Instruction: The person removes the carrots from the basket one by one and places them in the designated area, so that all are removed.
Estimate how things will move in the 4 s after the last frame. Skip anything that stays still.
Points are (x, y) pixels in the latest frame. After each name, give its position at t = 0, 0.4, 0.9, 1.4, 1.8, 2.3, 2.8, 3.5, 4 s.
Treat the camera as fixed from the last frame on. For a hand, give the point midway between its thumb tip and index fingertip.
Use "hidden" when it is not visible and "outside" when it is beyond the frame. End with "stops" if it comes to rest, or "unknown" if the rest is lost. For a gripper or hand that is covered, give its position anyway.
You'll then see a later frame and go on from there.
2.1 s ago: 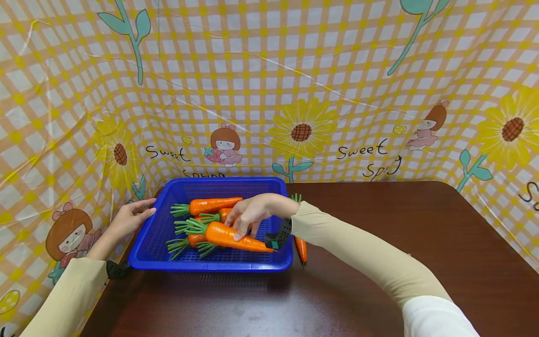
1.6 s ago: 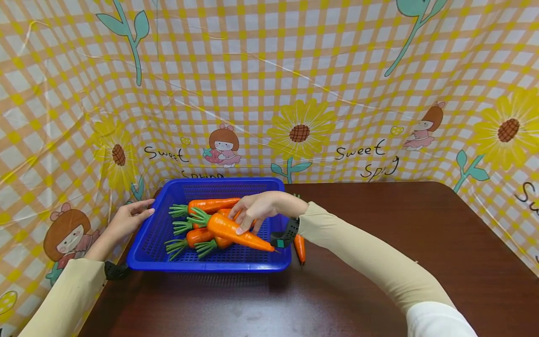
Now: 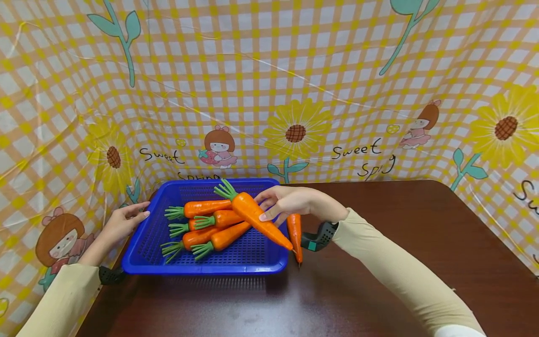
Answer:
orange carrot with green top: (259, 218) (269, 218) (281, 214) (294, 220) (301, 221) (309, 227) (311, 230) stops
right hand: (270, 211) (279, 211) (293, 206) (306, 212) (312, 212) (321, 217) (324, 221) (329, 221) (328, 224)

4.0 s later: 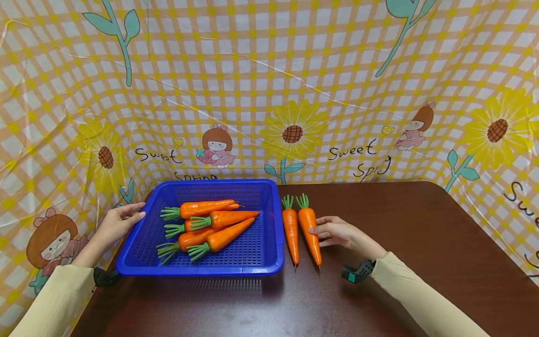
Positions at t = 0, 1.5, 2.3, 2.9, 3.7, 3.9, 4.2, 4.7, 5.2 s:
right hand: (325, 225) (324, 226) (325, 219) (318, 207) (300, 192) (294, 190) (287, 189) (269, 188) (254, 191)

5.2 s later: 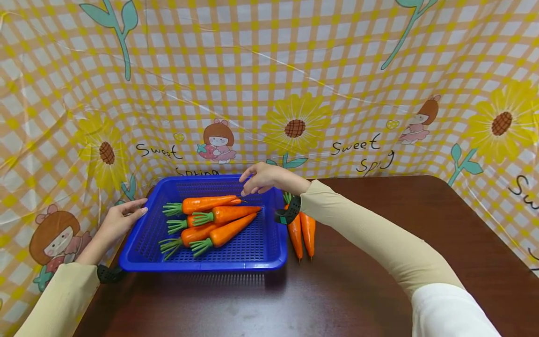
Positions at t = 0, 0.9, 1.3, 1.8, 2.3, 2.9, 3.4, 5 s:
right hand: (256, 188) (244, 194) (236, 191) (224, 189) (219, 191) stops

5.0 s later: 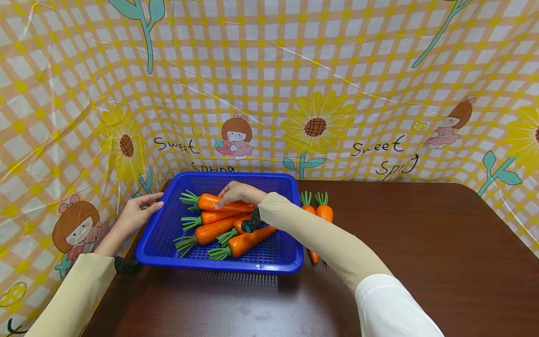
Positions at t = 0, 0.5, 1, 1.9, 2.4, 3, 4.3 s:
orange carrot with green top: hidden hidden (228, 206) (233, 204) (234, 201) (243, 200) (262, 203)

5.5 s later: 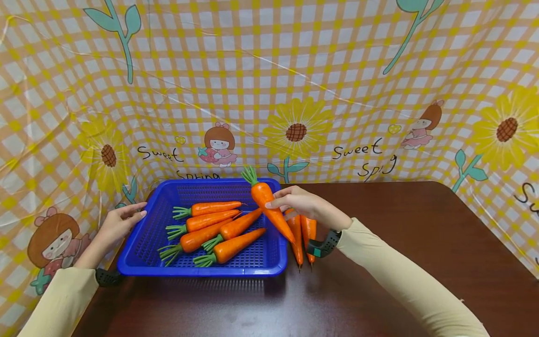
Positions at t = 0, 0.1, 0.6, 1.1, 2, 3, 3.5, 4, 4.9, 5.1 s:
orange carrot with green top: (271, 210) (273, 210) (283, 212) (290, 216) (302, 221) (313, 224) (319, 226) (325, 232) (336, 231) (337, 230)
right hand: (283, 200) (285, 200) (295, 200) (304, 205) (315, 211) (326, 214) (331, 218) (336, 224) (349, 221) (350, 221)

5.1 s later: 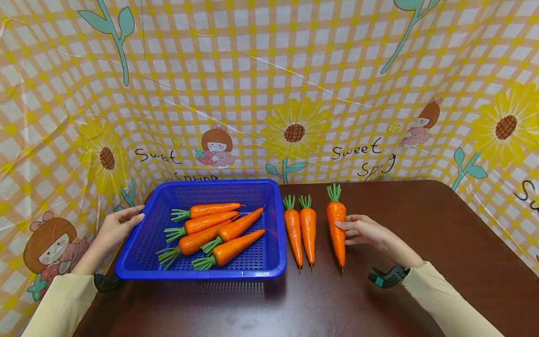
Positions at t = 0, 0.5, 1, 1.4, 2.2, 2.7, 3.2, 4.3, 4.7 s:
orange carrot with green top: (337, 230) (332, 234) stops
right hand: (350, 221) (345, 224) (341, 229) (342, 229) (347, 227) (349, 227) (350, 227) (350, 223) (344, 219)

